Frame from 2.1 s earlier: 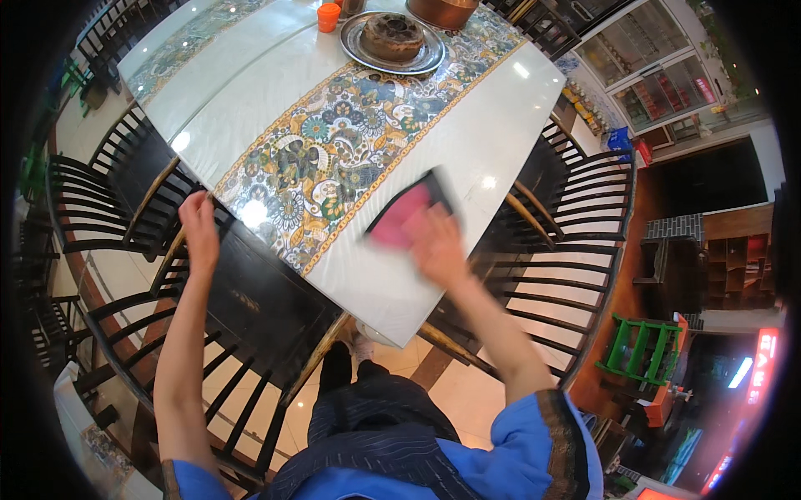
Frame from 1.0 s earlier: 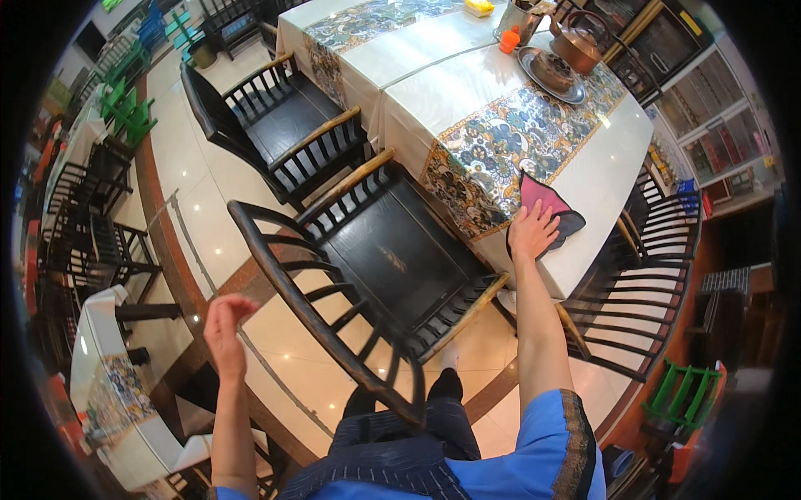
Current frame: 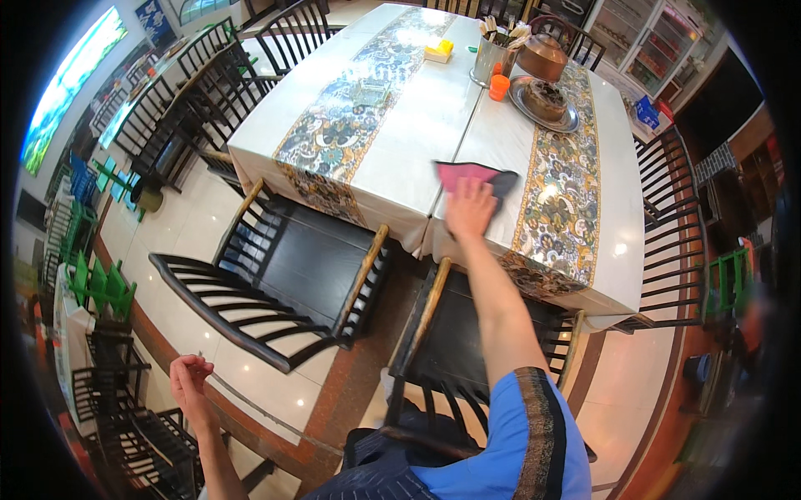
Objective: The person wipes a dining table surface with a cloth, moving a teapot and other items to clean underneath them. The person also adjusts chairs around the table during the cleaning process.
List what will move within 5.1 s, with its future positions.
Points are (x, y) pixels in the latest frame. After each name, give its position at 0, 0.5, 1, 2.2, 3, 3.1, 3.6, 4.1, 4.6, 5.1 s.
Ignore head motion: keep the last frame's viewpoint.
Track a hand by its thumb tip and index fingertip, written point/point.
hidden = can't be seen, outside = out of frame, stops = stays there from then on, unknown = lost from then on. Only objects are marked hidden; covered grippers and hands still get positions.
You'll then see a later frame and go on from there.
pink and dark gray cleaning cloth: (476, 186) (583, 251) (368, 149) (479, 161) (387, 156) (434, 166) (396, 145) (305, 131) (324, 133) (298, 131)
left hand: (178, 362)/(194, 359) (161, 259)/(172, 263) (296, 160)/(296, 152) (322, 168)/(313, 147) (326, 167)/(317, 147) (330, 166)/(320, 145) (310, 158)/(316, 150) (143, 172)/(155, 177) (143, 163)/(148, 164) (168, 139)/(173, 141)
right hand: (454, 196)/(468, 181) (543, 234)/(557, 229) (365, 164)/(372, 148) (469, 184)/(476, 168) (376, 180)/(387, 160) (427, 192)/(435, 171) (375, 158)/(396, 146) (291, 143)/(304, 129) (310, 136)/(329, 129) (286, 133)/(304, 128)

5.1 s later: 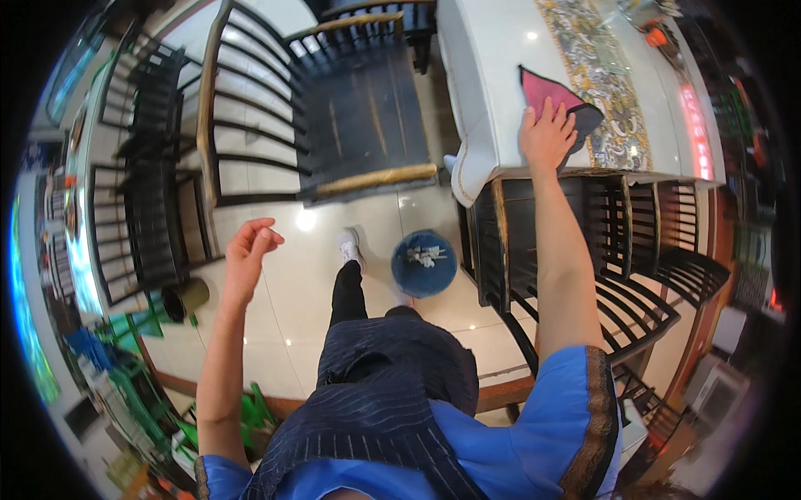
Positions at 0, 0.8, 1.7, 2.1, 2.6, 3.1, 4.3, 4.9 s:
pink and dark gray cleaning cloth: (557, 109) (568, 115) (660, 100) (596, 26) (629, 41) (637, 82) (639, 115) (580, 35)
square clear glass ashtray: (602, 50) (602, 50) (614, 56) (537, 2) (534, 1) outside (629, 29) (628, 26)
left hand: (267, 229)/(275, 222) (420, 69)/(426, 71) (605, 81)/(608, 42) (531, 20)/outside (522, 21)/outside (522, 20)/outside (616, 48)/(613, 18) (472, 6)/outside
right hand: (532, 111)/(553, 100) (545, 114)/(568, 111) (646, 83)/(656, 89) (583, 29)/(588, 21) (613, 28)/(622, 29) (624, 87)/(631, 79) (623, 121)/(633, 113) (563, 39)/(574, 29)

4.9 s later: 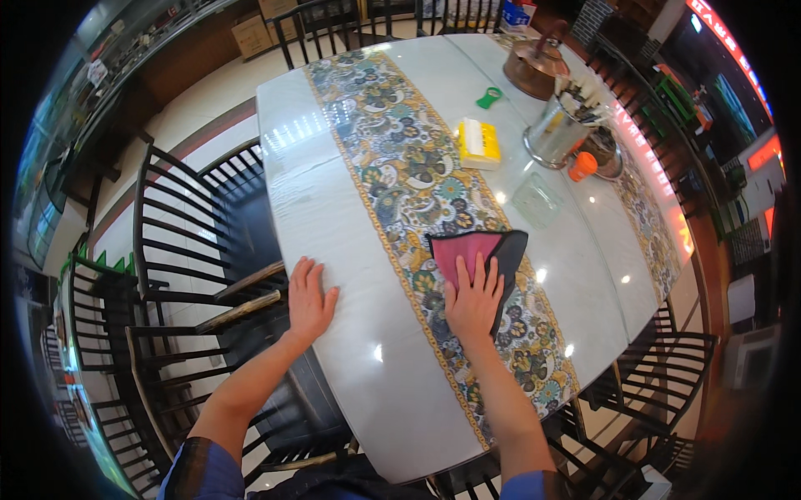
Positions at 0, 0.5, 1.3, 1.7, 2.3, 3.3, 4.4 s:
pink and dark gray cleaning cloth: (477, 261) (386, 251) (461, 233) (524, 293) (394, 400) (469, 420) (587, 349)
left hand: (336, 289)/(323, 267) (328, 280)/(322, 259) (332, 280)/(326, 260) (315, 275)/(310, 257) (325, 267)/(320, 249) (329, 263)/(324, 247) (333, 276)/(327, 257)
right hand: (455, 282)/(468, 256) (369, 273)/(375, 250) (420, 247)/(443, 229) (506, 322)/(516, 304) (384, 424)/(391, 403) (494, 433)/(495, 407) (579, 336)/(599, 332)

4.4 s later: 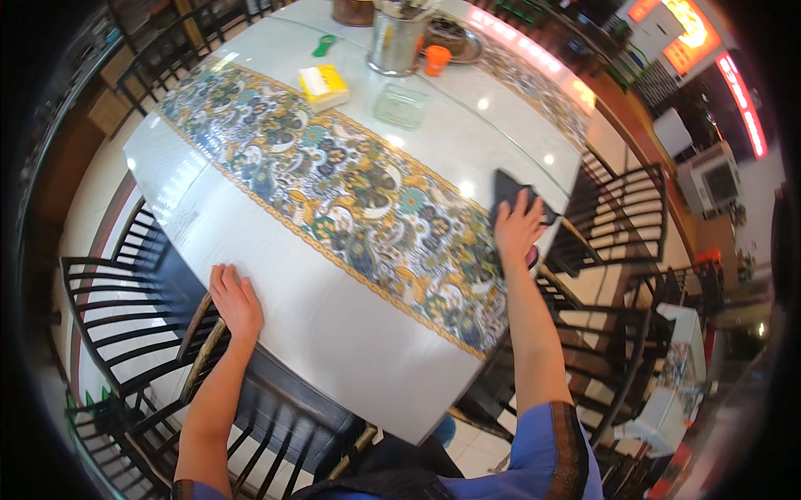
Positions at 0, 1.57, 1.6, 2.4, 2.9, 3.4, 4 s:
pink and dark gray cleaning cloth: (518, 215) (280, 115) (266, 126) (329, 154) (433, 219) (319, 259) (263, 314)
right hand: (502, 208)/(520, 194) (247, 136)/(254, 113) (237, 150)/(243, 126) (291, 169)/(308, 146) (411, 243)/(415, 218) (295, 284)/(292, 249) (259, 349)/(246, 338)

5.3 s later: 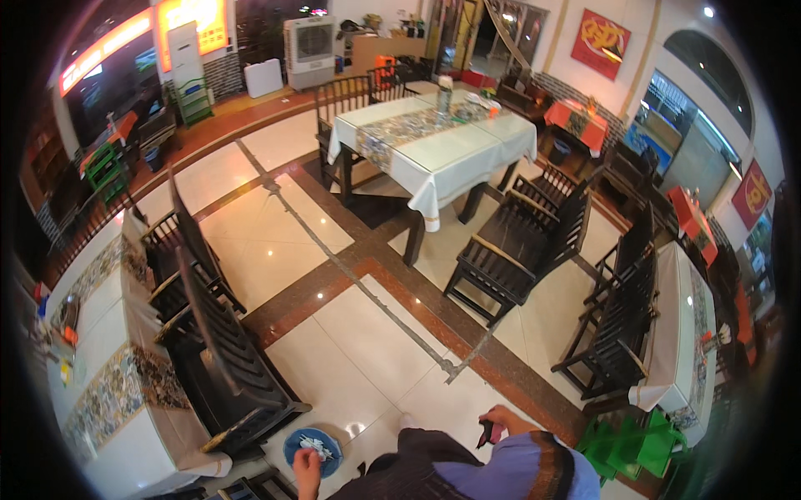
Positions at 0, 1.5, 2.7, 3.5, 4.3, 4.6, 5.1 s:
pink and dark gray cleaning cloth: (491, 432) (445, 157) (464, 160) (491, 149) (465, 156) (473, 146) (448, 153)
left hand: (314, 454)/(312, 452) (432, 150)/(429, 147) (422, 172)/(410, 159) stops
right hand: (474, 422)/(482, 423) (457, 138)/(460, 146) (460, 162)/(463, 155) (485, 152)/(489, 145) (460, 160)/(461, 152) (467, 151)/(469, 143) (442, 157)/(441, 149)

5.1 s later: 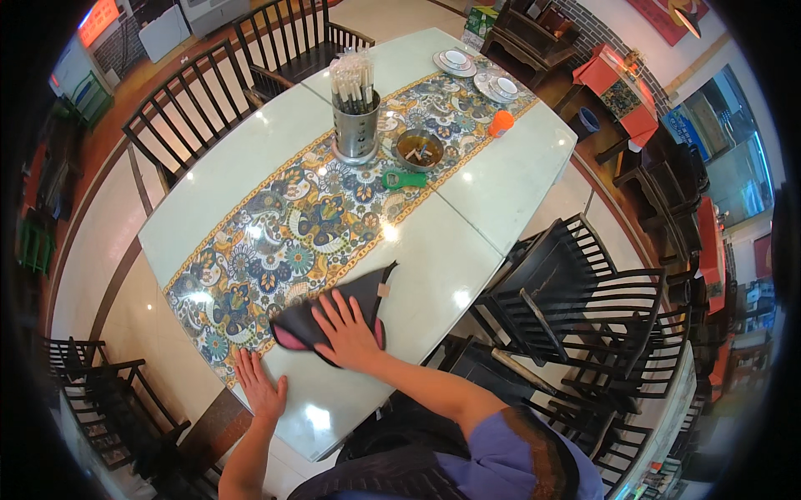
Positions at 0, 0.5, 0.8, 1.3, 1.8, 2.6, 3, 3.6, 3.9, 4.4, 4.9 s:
pink and dark gray cleaning cloth: (335, 317) (378, 269) (398, 303) (486, 212) (487, 209) (491, 203) (493, 200) (378, 252) (439, 179) (392, 273) (461, 263)
round ashtray with cigarette butts: (419, 150) (419, 150) (419, 150) (419, 150) (427, 143) (438, 117) stops
green bottle opener: (404, 180) (404, 180) (404, 180) (404, 180) (404, 180) (405, 186) (386, 212) (334, 210) (324, 221) (403, 164) (408, 168)
right hand: (319, 344)/(318, 306) (349, 293)/(360, 259) (387, 330)/(382, 295) (475, 212)/(491, 194) (476, 214)/(492, 196) unknown

